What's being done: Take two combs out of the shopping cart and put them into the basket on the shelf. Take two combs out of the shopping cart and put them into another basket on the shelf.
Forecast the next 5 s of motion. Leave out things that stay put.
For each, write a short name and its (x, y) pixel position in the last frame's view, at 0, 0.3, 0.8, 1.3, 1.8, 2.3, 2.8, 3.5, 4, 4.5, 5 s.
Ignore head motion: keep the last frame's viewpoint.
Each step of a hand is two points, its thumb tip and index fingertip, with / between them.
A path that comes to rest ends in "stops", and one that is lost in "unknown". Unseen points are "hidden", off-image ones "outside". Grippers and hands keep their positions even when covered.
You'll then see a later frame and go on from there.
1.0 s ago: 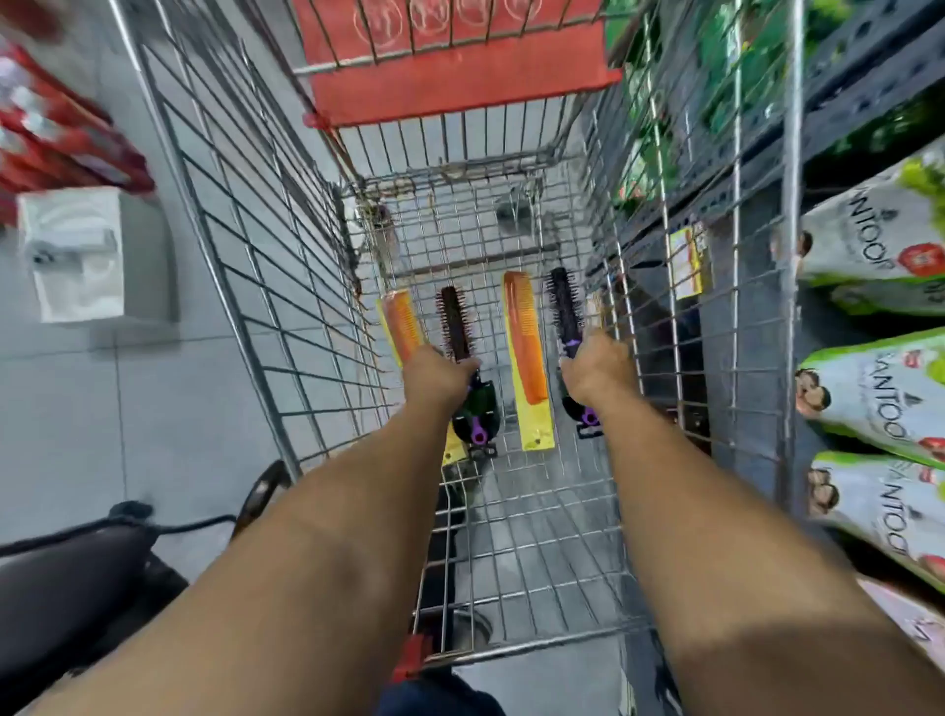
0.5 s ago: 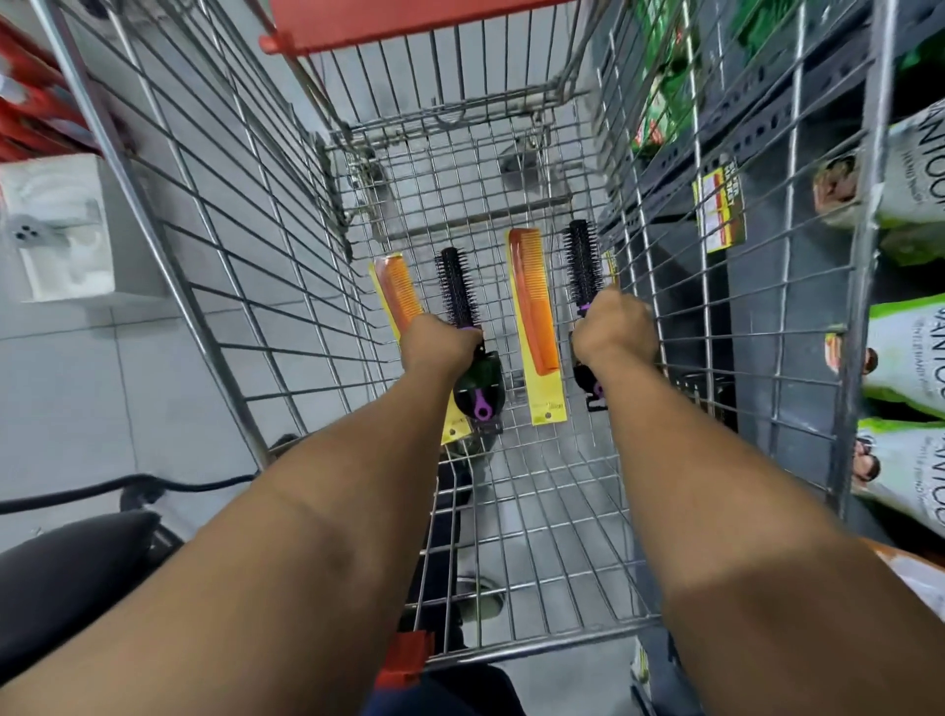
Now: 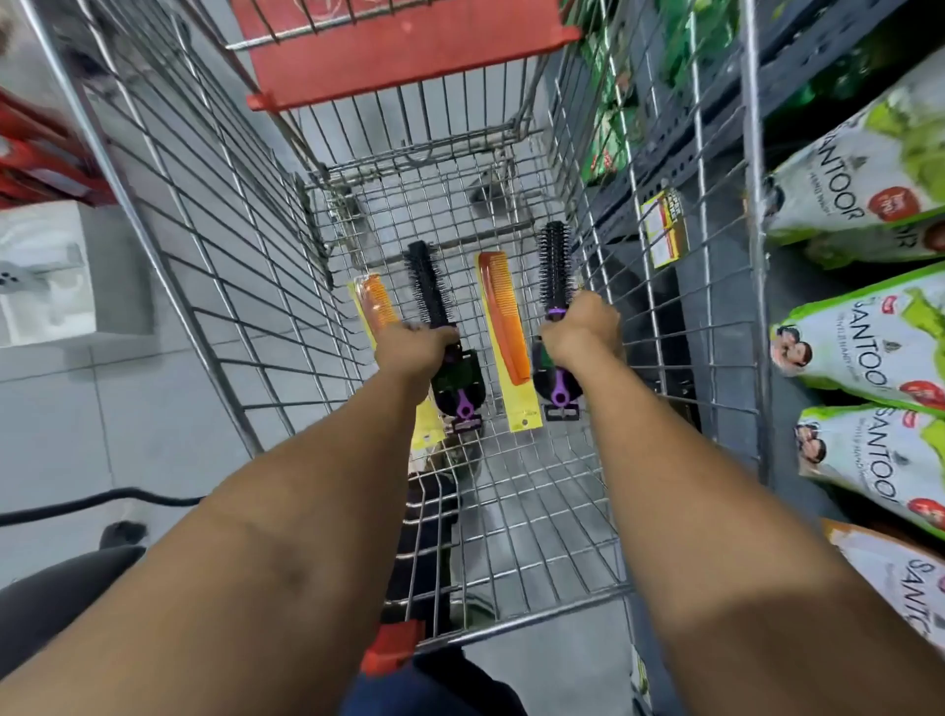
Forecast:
black and purple round hairbrush: (444, 335) (456, 312) (606, 289) hidden hidden outside outside outside outside outside outside
black and purple round hairbrush: (557, 317) (585, 318) outside hidden hidden hidden hidden hidden hidden hidden hidden
left hand: (456, 332)/(431, 336) (471, 311)/(438, 307) (661, 259)/(664, 312) unknown
right hand: (550, 327)/(564, 328) (568, 305)/(581, 318) outside unknown

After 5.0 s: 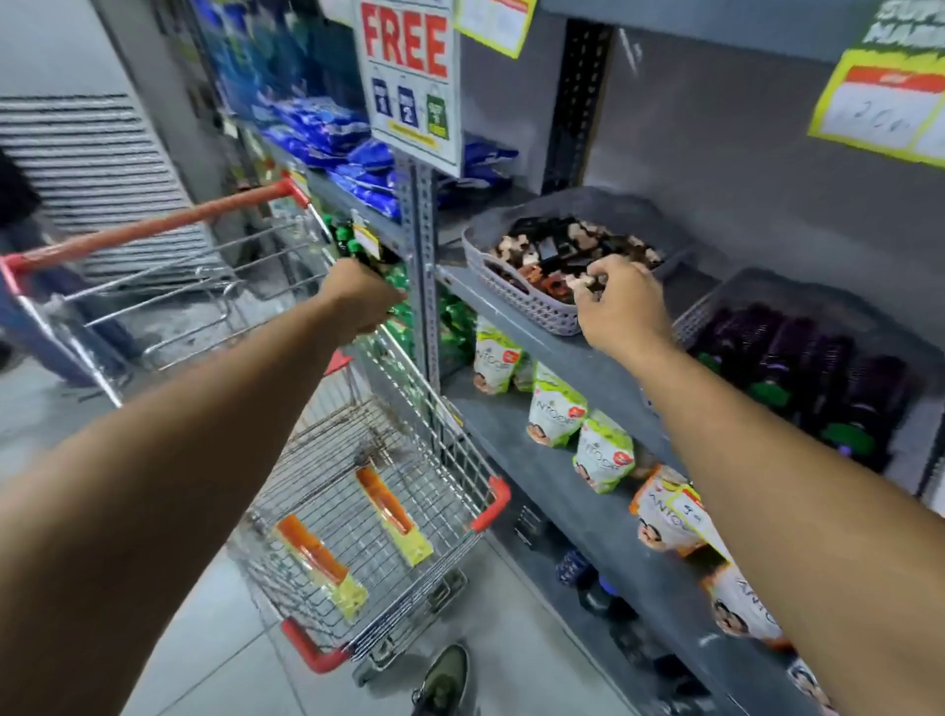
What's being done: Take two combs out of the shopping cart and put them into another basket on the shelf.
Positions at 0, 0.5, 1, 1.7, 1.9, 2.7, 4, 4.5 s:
orange comb on yellow card: (319, 564) (319, 564) (319, 564) (313, 556) (314, 559) (308, 533) (534, 312) (790, 309)
orange comb on yellow card: (391, 514) (391, 514) (391, 514) (391, 514) (388, 513) (395, 483) (616, 341) (875, 361)
left hand: (405, 297)/(392, 301) (311, 417)/(301, 427) (312, 513)/(295, 520) (323, 568)/(301, 568) (327, 567)/(309, 573) (320, 539)/(319, 544) (536, 330)/(540, 331) (799, 320)/(796, 322)
right hand: (582, 282)/(588, 269) (427, 346)/(426, 339) (381, 427)/(379, 424) (383, 501)/(394, 489) (386, 510)/(393, 495) (388, 484)/(392, 491) (620, 353)/(609, 364) (895, 371)/(875, 385)

